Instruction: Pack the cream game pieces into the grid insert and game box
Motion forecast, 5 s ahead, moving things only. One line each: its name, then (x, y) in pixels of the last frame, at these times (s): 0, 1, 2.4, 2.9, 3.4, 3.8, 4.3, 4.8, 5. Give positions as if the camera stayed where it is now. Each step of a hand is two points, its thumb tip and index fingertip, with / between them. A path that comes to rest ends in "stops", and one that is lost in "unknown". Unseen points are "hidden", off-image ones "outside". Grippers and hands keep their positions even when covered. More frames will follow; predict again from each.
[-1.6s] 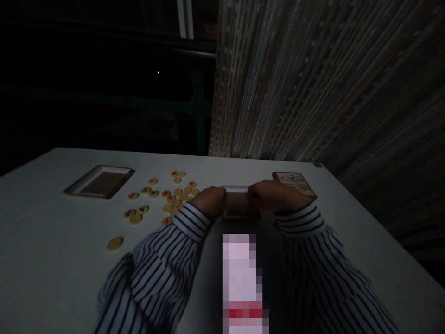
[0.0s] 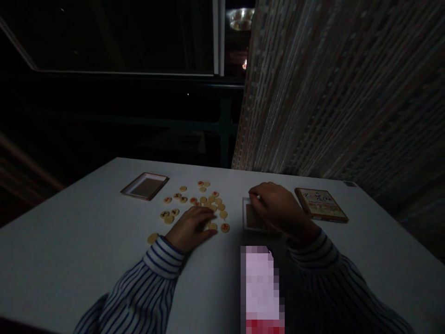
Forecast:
cream disc with red character: hidden (212, 222) (212, 212) (212, 213) (210, 220) (211, 225) (215, 231) stops
left hand: (215, 231)/(217, 216) (214, 227)/(217, 218) (210, 213)/(215, 213) (212, 215)/(213, 215) (210, 216)/(208, 214) (204, 213)/(205, 214) (202, 222)/(207, 214) (204, 225)/(209, 218) (205, 226)/(209, 219)
right hand: (253, 196)/(250, 195) (228, 210)/(228, 211) (218, 216)/(214, 213) (216, 217)/(212, 216) (212, 223)/(211, 221) (214, 225)/(218, 227) (217, 233)/(222, 234) stops

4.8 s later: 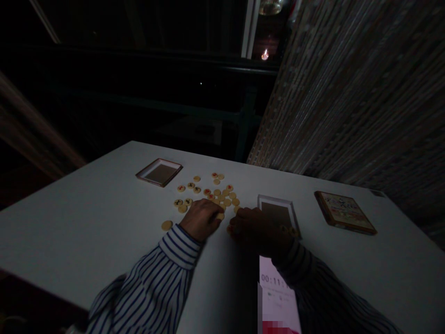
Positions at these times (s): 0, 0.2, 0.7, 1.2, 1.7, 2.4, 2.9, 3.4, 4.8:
cream disc with black character: (220, 216) (220, 216) (221, 218) (220, 218) (221, 211) (220, 203) (223, 202) (227, 206) (229, 211)
left hand: (219, 219)/(224, 212) (219, 219)/(224, 213) (220, 221)/(225, 214) (219, 221)/(225, 215) (220, 215)/(224, 208) (222, 206)/(223, 199) (223, 205)/(223, 200) (226, 207)/(224, 207) (228, 210)/(227, 207)
right hand: (233, 229)/(237, 231) (233, 229)/(237, 229) (233, 229)/(235, 227) (232, 229)/(235, 225) (231, 228)/(235, 222) (234, 221)/(235, 216) (234, 218)/(234, 213) (236, 213)/(231, 209) (236, 211)/(231, 207)

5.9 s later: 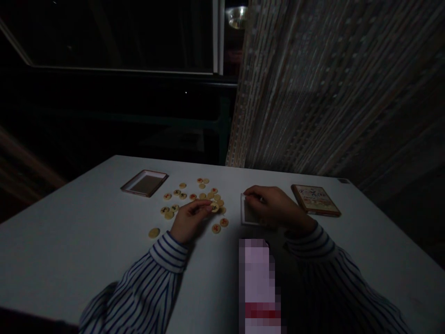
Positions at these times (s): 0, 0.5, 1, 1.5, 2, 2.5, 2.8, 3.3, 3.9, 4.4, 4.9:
cream disc with black character: (215, 207) (234, 198) (248, 200) (247, 205) (245, 203) stops
left hand: (214, 207)/(213, 203) (233, 199)/(231, 195) (247, 201)/(245, 198) (247, 205)/(246, 202) (248, 209)/(244, 202) (244, 205)/(240, 201) (243, 204)/(240, 200) (242, 205)/(242, 199) (245, 207)/(240, 200) (242, 205)/(240, 200) (241, 204)/(240, 199)

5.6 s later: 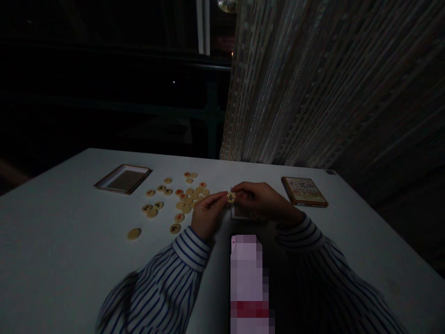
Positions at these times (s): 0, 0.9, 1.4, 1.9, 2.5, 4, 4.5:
cream disc with black character: (232, 197) (233, 199) (240, 199) (245, 204) (245, 211) stops
left hand: (228, 198)/(228, 193) (231, 200)/(231, 196) (231, 200)/(230, 198) (231, 207)/(235, 204) (235, 218)/(237, 213) (233, 219)/(236, 218) (233, 219)/(236, 217)
right hand: (237, 200)/(230, 195) (235, 205)/(230, 196) (241, 202)/(238, 199) (249, 207)/(248, 206) (246, 212)/(248, 212) (249, 210)/(249, 214) (247, 213)/(246, 215)

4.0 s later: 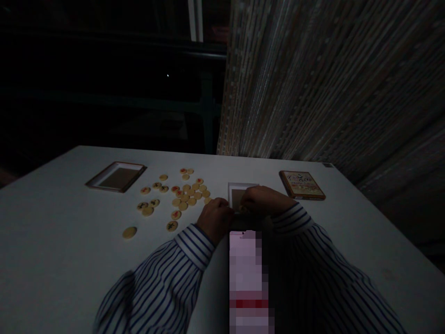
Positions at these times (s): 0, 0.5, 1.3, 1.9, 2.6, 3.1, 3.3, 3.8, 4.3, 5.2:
cream disc with red character: (206, 194) (206, 194) (206, 194) (206, 194) (206, 194) (206, 194) (206, 194) (206, 194) (206, 194) (185, 201)
left hand: (231, 215)/(234, 214) (231, 215)/(234, 212) (231, 215)/(234, 213) (232, 215)/(234, 212) (225, 201)/(227, 199) (195, 180)/(196, 180) (177, 179)/(178, 179) (167, 183)/(171, 182) (180, 191)/(185, 190) (186, 195)/(192, 195)
right hand: (247, 205)/(247, 209) (245, 208)/(245, 210) (245, 210)/(244, 210) (249, 197)/(250, 201) (248, 188)/(247, 190) (247, 183)/(246, 185) (244, 184)/(243, 186) (232, 191)/(230, 189) (213, 202)/(214, 197) (207, 200)/(208, 197)

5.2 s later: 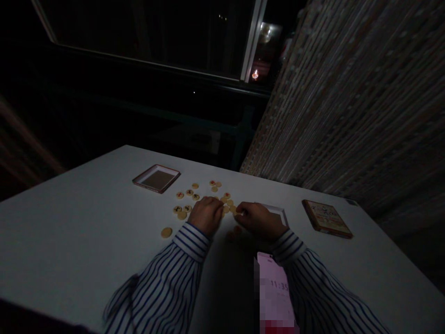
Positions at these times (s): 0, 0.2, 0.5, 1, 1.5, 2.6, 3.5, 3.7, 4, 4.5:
left hand: (221, 208)/(225, 208) (222, 209)/(226, 208) (227, 211)/(230, 209) (232, 218)/(235, 208) (237, 217)/(239, 209) (228, 207)/(228, 203) (207, 196)/(207, 193) (208, 197)/(208, 194) (208, 198)/(209, 195) (211, 200)/(212, 197)

